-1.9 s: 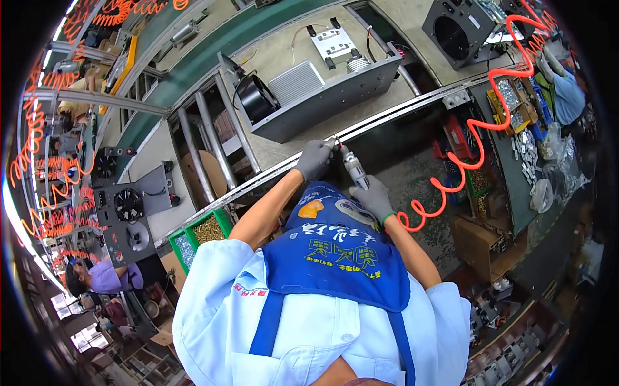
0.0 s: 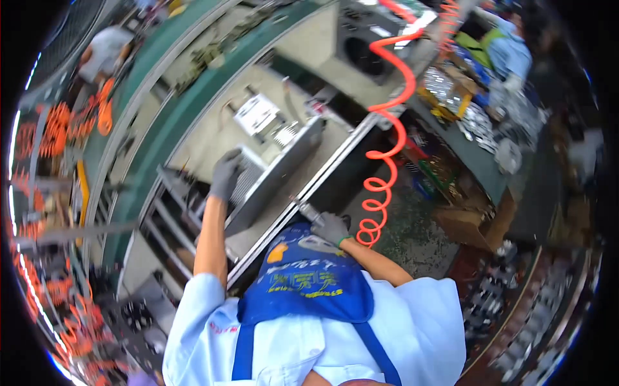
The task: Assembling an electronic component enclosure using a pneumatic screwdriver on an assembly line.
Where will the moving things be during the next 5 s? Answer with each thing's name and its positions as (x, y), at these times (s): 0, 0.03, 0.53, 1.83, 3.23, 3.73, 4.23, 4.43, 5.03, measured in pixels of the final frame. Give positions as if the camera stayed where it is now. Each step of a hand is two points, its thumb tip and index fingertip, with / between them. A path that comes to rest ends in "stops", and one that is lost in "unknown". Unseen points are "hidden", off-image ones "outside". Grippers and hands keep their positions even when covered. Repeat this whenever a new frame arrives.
silver pneumatic screwdriver: (310, 213) (314, 213) (337, 220) (325, 203) (318, 207) (339, 213) (336, 228) (328, 234) (302, 226)
left hand: (242, 155)/(243, 150) (245, 158)/(247, 150) (293, 204)/(297, 202) (293, 189)/(300, 188) (253, 153)/(241, 154) (285, 178)/(290, 180) (299, 204)/(303, 206) (293, 207)/(298, 213) (279, 226)/(279, 223)
right hand: (314, 227)/(323, 219) (317, 228)/(326, 220) (341, 240)/(348, 229) (327, 218)/(336, 211) (316, 220)/(327, 215) (339, 230)/(348, 223) (341, 248)/(348, 237) (332, 253)/(342, 241) (306, 243)/(315, 234)

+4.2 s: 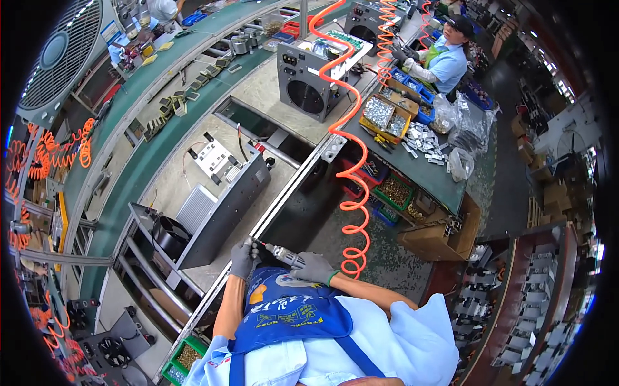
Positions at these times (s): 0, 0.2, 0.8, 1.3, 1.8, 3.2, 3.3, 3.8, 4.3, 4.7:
silver pneumatic screwdriver: (286, 256) (280, 262) (257, 259) (253, 265) (253, 267) (264, 255) (266, 253) (274, 243) (270, 239) (273, 244)
left hand: (251, 238)/(255, 240) (246, 242)/(251, 247) (234, 259)/(235, 257) (208, 227)/(203, 222) (211, 225)/(207, 219) (210, 225)/(205, 221) (206, 224)/(200, 218) (235, 323)/(235, 323) (235, 371)/(236, 373) (240, 368)/(239, 377)
right hand: (293, 273)/(301, 263) (285, 278)/(295, 267) (262, 274)/(271, 265) (254, 278)/(264, 271) (253, 279)/(264, 273) (266, 269)/(276, 262) (269, 267)/(279, 258) (282, 259)/(283, 251) (278, 252)/(280, 247) (280, 258)/(284, 252)

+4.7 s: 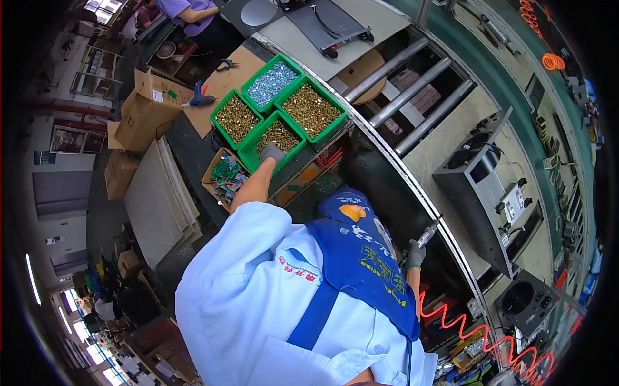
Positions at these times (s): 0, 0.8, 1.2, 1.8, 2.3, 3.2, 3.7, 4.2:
left hand: (285, 152)/(271, 145) (291, 151)/(288, 145) (283, 145)/(281, 144) (271, 137)/(271, 140) (273, 140)/(275, 142) (336, 148)/(337, 147) (429, 194)/(428, 197) (425, 193)/(427, 196)
right hand: (412, 239)/(415, 243) (410, 233)/(412, 237) (409, 234)/(412, 238) (410, 236)/(413, 241) (411, 238)/(413, 242) (405, 233)/(407, 239) (411, 251)/(414, 255) (414, 247)/(421, 247)

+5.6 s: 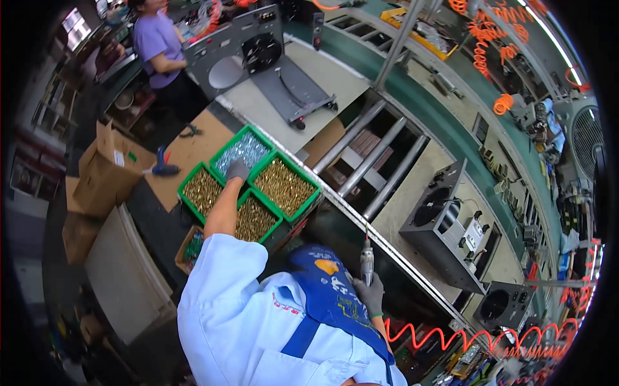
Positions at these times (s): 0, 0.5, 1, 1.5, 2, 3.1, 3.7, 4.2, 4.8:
silver pneumatic screwdriver: (368, 263) (366, 260) (361, 258) (386, 274) (410, 310) (414, 281) (407, 283) (408, 287) (402, 310)
left hand: (244, 165)/(243, 161) (247, 165)/(247, 165) (225, 159)/(229, 161) (359, 214)/(356, 215) (400, 248)/(399, 247) (461, 216)/(462, 215) (475, 221)/(472, 223) (471, 239)/(467, 241) (400, 242)/(396, 238)
right hand: (356, 280)/(363, 277) (354, 277)/(363, 275) (351, 274)/(360, 270) (375, 287)/(383, 283) (397, 319)/(402, 319) (407, 290)/(408, 291) (398, 292)/(404, 291) (399, 296)/(403, 294) (391, 322)/(395, 320)

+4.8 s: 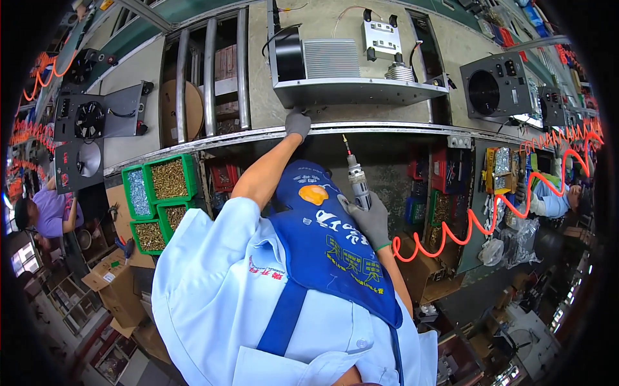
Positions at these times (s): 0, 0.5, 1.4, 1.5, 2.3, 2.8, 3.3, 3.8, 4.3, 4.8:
silver pneumatic screwdriver: (358, 182) (363, 188) (335, 176) (332, 177) (298, 179) (283, 166) (260, 184) (264, 207) (240, 209) (243, 211)
left hand: (310, 112)/(306, 111) (335, 119)/(335, 124) (191, 188)/(188, 186) (186, 189)/(182, 187) (188, 172)/(185, 171) (171, 176)/(172, 172) (209, 178)/(217, 178) (219, 209)/(222, 204) (197, 248)/(208, 245) (194, 267)/(190, 268)
right hand: (352, 207)/(361, 197) (359, 210)/(367, 202) (342, 200)/(346, 192) (339, 199)/(343, 191) (302, 202)/(309, 192) (292, 190)/(298, 177) (278, 205)/(278, 188) (285, 223)/(282, 210) (258, 228)/(258, 214) (258, 228)/(260, 216)

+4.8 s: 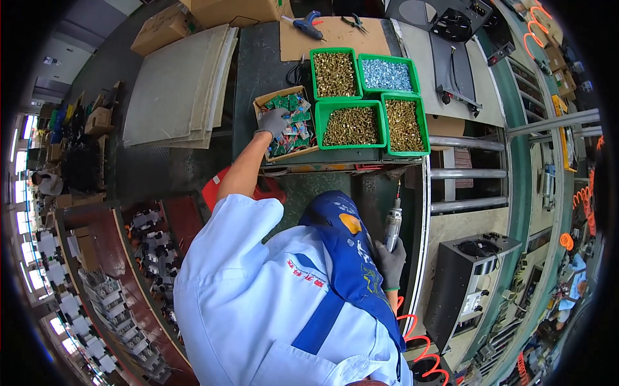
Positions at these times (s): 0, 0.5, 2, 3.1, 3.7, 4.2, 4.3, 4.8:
silver pneumatic screwdriver: (393, 227) (390, 224) (424, 331) (456, 332) (451, 336) (450, 333) stops
small green circuit board with wire: hidden hidden (469, 277) hidden (471, 290) stops
left hand: (290, 120)/(285, 112) (293, 121)/(288, 117) (466, 279)/(466, 270) (467, 297)/(470, 293) (461, 304)/(461, 303) (459, 310)/(460, 307) (459, 310)/(460, 305) (454, 314)/(456, 310)
right hand: (378, 242)/(385, 241) (374, 239)/(381, 239) (411, 334)/(412, 332) (445, 341)/(449, 337) (440, 344)/(442, 341) (439, 339)/(441, 338) stops

